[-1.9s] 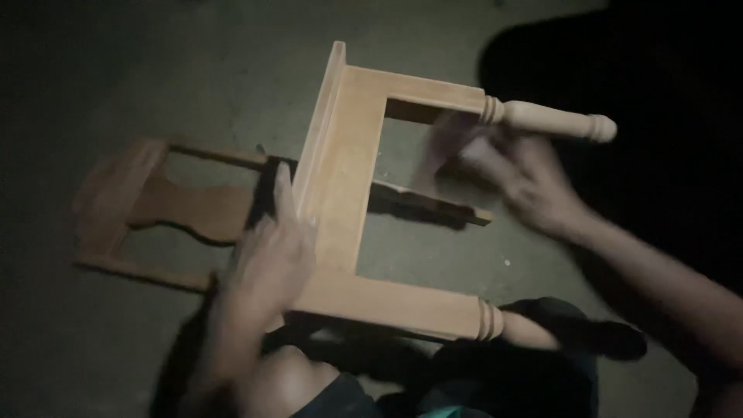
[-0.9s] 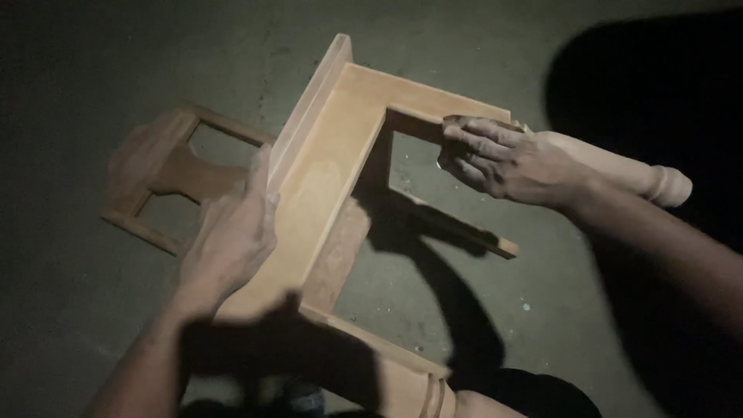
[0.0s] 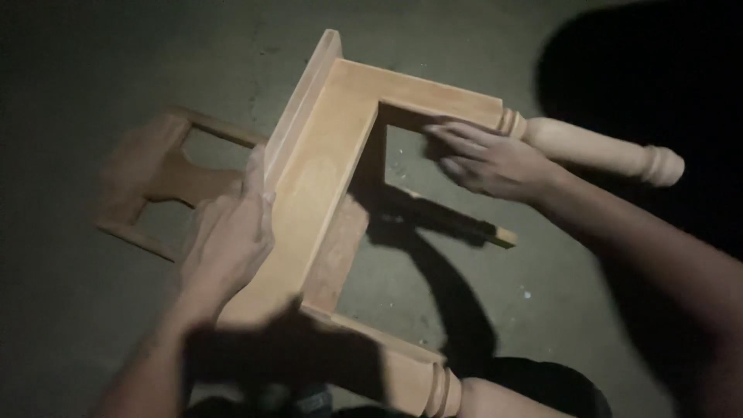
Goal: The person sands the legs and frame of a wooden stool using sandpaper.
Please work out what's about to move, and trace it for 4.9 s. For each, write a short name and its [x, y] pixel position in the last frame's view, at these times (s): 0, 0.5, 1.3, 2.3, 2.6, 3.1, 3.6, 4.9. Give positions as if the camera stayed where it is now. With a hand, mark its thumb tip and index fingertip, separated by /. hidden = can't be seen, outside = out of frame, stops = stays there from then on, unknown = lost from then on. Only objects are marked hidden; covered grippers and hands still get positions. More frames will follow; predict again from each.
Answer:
wooden chair with turned legs: [319, 186] [320, 193] [324, 170] [322, 181] [320, 183] [322, 175] [322, 175] [309, 194]
piece of sandpaper: [439, 137] [403, 128] [413, 140] [386, 158] [405, 150] [391, 150] [409, 161] [416, 333]
left hand: [266, 204]/[248, 149] [272, 201]/[252, 152] [275, 184]/[255, 132] [276, 180]/[256, 133] [270, 187]/[249, 143] [276, 188]/[257, 139] [272, 184]/[253, 135] [260, 207]/[245, 145]
right hand: [462, 181]/[449, 163] [409, 163]/[407, 156] [437, 134]/[423, 128] [418, 132]/[391, 130] [430, 108]/[395, 103] [411, 121]/[381, 125] [455, 143]/[437, 140] [406, 335]/[398, 333]

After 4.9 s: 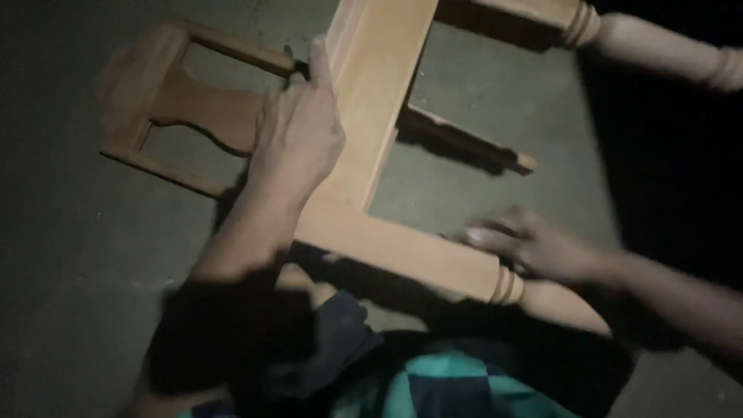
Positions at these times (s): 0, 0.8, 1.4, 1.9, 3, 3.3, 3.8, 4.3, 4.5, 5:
piece of sandpaper: [478, 237] [439, 232] [404, 214] [392, 209] [396, 234] [412, 238] [381, 235] [390, 225] [463, 259] [460, 269]
right hand: [472, 237]/[456, 240] [444, 232]/[429, 229] [401, 215]/[401, 218] [385, 214]/[377, 205] [443, 251]/[389, 215] [457, 255]/[402, 221] [427, 261]/[392, 222] [394, 270]/[363, 229] [456, 307]/[426, 273] [452, 316]/[421, 276]

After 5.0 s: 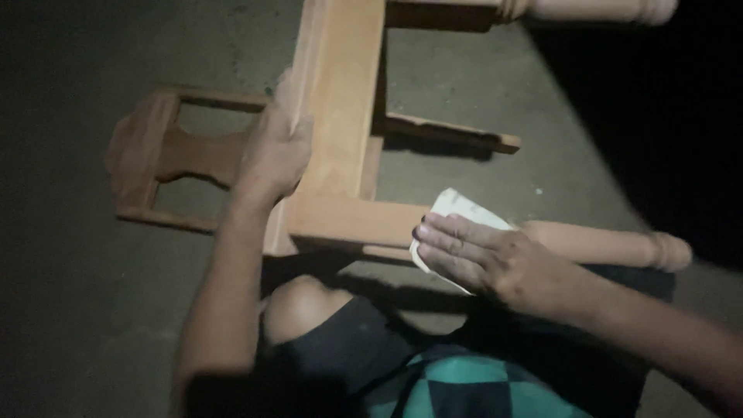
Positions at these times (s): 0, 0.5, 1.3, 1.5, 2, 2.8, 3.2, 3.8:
wooden chair with turned legs: [346, 99] [344, 109] [358, 102] [358, 102] [373, 101] [375, 94] [357, 101] [351, 104]
piece of sandpaper: [455, 230] [389, 219] [365, 251] [354, 234] [370, 93] [365, 54] [370, 84] [356, 83]
left hand: [304, 118]/[278, 72] [311, 120]/[285, 70] [356, 269]/[367, 254] [334, 254]/[330, 233] [382, 114]/[379, 89] [377, 82]/[373, 61] [376, 112]/[385, 78] [369, 101]/[365, 74]
right hand: [458, 275]/[421, 244] [399, 263]/[357, 230] [410, 222]/[379, 217] [473, 282]/[436, 268] [622, 231]/[614, 206] [603, 251]/[596, 209] [585, 254]/[582, 225] [583, 253]/[589, 223]

